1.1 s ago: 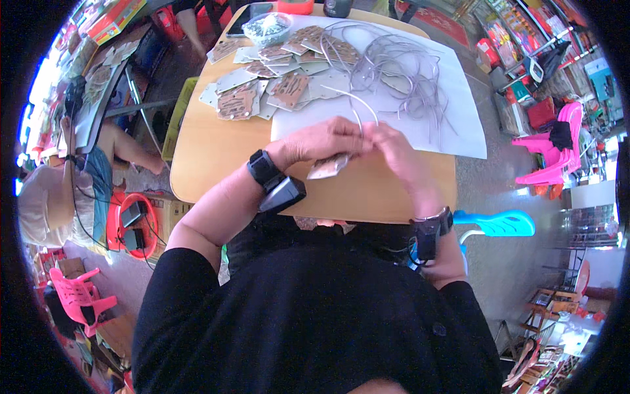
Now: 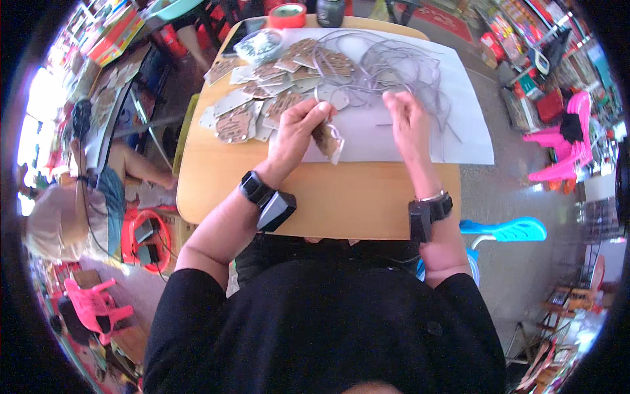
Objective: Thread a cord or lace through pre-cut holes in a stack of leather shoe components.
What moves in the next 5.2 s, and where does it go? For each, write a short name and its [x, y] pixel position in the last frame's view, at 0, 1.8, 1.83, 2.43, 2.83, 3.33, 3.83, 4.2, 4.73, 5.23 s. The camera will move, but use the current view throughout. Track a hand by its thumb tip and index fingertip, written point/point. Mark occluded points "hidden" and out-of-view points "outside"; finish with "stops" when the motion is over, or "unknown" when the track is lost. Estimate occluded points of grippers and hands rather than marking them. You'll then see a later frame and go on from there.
brown patterned leather shoe piece: [328, 140] [341, 134] [342, 134] [347, 152] [340, 167] [340, 164] [330, 178] [339, 163] [344, 154] [334, 140]
gray lace: [359, 106] [332, 122] [333, 122] [330, 135] [330, 151] [358, 142] [335, 156] [349, 141] [337, 141] [335, 127]
left hand: [328, 107]/[334, 119] [334, 130]/[347, 129] [335, 131]/[348, 130] [328, 141]/[339, 139] [326, 152]/[335, 158] [329, 149]/[339, 154] [319, 162]/[327, 170] [328, 141]/[336, 152] [327, 135]/[335, 142] [321, 120]/[328, 129]
right hand: [386, 97]/[391, 104] [356, 135]/[360, 133] [358, 135]/[360, 133] [350, 145]/[350, 144] [339, 150]/[338, 155] [386, 122]/[379, 124] [357, 122]/[351, 127] [383, 107]/[376, 111] [346, 142]/[349, 151] [355, 128]/[350, 134]

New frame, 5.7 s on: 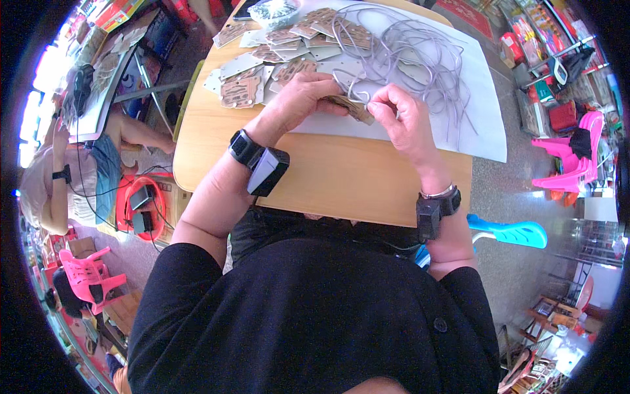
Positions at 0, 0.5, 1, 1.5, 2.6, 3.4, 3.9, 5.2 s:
brown patterned leather shoe piece: [350, 108] [363, 117] [368, 137] [360, 157] [371, 138] [361, 116] [354, 109] [378, 149]
gray lace: [354, 95] [359, 101] [363, 120] [363, 126] [364, 110] [359, 97] [356, 95] [384, 122]
left hand: [339, 86]/[343, 98] [345, 98]/[346, 107] [353, 112]/[355, 117] [359, 130]/[354, 137] [359, 118]/[363, 128] [349, 93]/[353, 101] [342, 88]/[345, 97] [371, 132]/[370, 135]
right hand: [373, 105]/[375, 106] [383, 95]/[378, 104] [374, 94]/[371, 99] [359, 105]/[350, 104] [417, 72]/[407, 69] [375, 102]/[369, 109] [377, 104]/[375, 103] [405, 78]/[396, 93]

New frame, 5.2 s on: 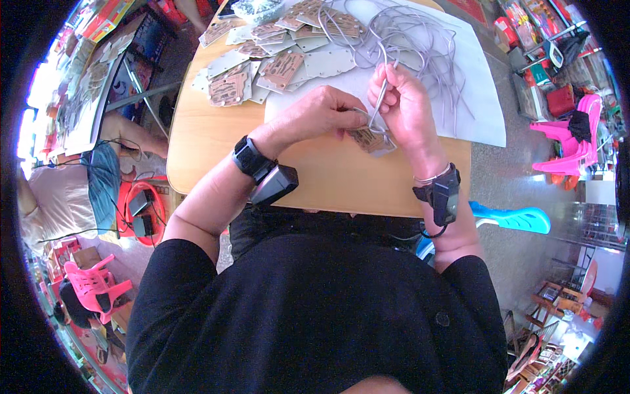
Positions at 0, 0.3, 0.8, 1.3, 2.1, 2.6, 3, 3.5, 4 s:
brown patterned leather shoe piece: [371, 139] [369, 144] [336, 184] [360, 83] [364, 98] [368, 110] [367, 109] [356, 86] [350, 75]
gray lace: [376, 110] [373, 113] [381, 118] [373, 64] [355, 81] [361, 90] [362, 91] [396, 61] [352, 75]
left hand: [364, 122]/[363, 125] [361, 129]/[363, 133] [336, 164]/[338, 169] [341, 83]/[351, 87] [346, 84]/[348, 91] [351, 93]/[355, 101] [350, 91]/[354, 100] [335, 73]/[344, 85] [331, 64]/[342, 79]
right hand: [395, 64]/[386, 80] [384, 71]/[378, 80] [430, 58]/[421, 64] [418, 57]/[413, 63] [377, 80]/[373, 76] [373, 82]/[368, 83] [382, 77]/[376, 77] [492, 62]/[483, 46] [353, 94]/[356, 95]

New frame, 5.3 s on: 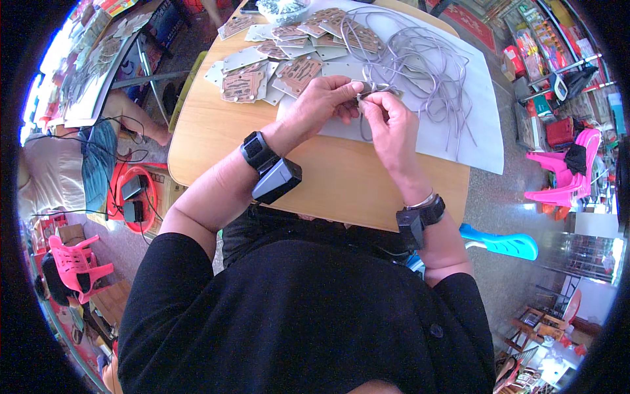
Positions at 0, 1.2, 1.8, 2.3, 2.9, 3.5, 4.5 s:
brown patterned leather shoe piece: [374, 92] [371, 93] [371, 91] [372, 117] [379, 125] [380, 128] [383, 135]
gray lace: [362, 108] [373, 83] [359, 128] [345, 140] [375, 116] [363, 118] [365, 121]
left hand: [359, 84]/[364, 97] [358, 101]/[355, 105] [348, 83]/[352, 90] [363, 105]/[366, 107] [358, 103]/[364, 106] [364, 102]/[369, 108] [363, 105]/[367, 112]
right hand: [365, 102]/[367, 103] [370, 102]/[373, 99] [404, 173]/[397, 177] [382, 98]/[379, 98] [482, 88]/[476, 81] [385, 107]/[377, 105] [380, 109]/[372, 105]

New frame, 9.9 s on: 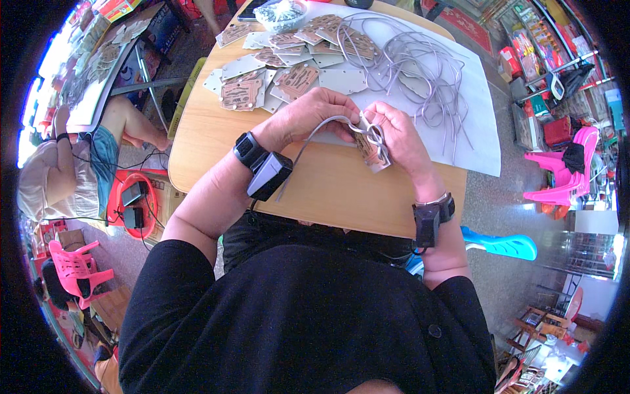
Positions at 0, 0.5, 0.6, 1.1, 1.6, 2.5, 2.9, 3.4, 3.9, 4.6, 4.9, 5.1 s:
brown patterned leather shoe piece: [371, 148] [373, 143] [373, 142] [373, 142] [371, 143] [402, 135] [413, 159] [413, 156] [383, 162] [372, 159] [371, 149] [365, 138]
gray lace: [355, 128] [357, 127] [357, 126] [356, 125] [346, 118] [361, 120] [380, 127] [380, 118] [363, 138] [379, 99] [366, 87] [354, 74]
left hand: [356, 115]/[359, 120] [355, 113]/[359, 118] [356, 112]/[360, 118] [356, 113]/[359, 118] [356, 112]/[361, 116] [373, 104]/[379, 115] [368, 112]/[363, 116] [372, 165]/[372, 150] [365, 132]/[381, 141] [396, 107]/[394, 128] [388, 100]/[390, 117] [378, 90]/[384, 106]
right hand: [370, 113]/[366, 118] [373, 114]/[368, 111] [374, 113]/[368, 111] [373, 111]/[365, 112] [369, 112]/[363, 100] [407, 147]/[414, 147] [417, 173]/[426, 171] [411, 172]/[416, 171] [391, 182]/[397, 180] [388, 159]/[376, 169] [384, 138]/[378, 149] [392, 121]/[383, 130]

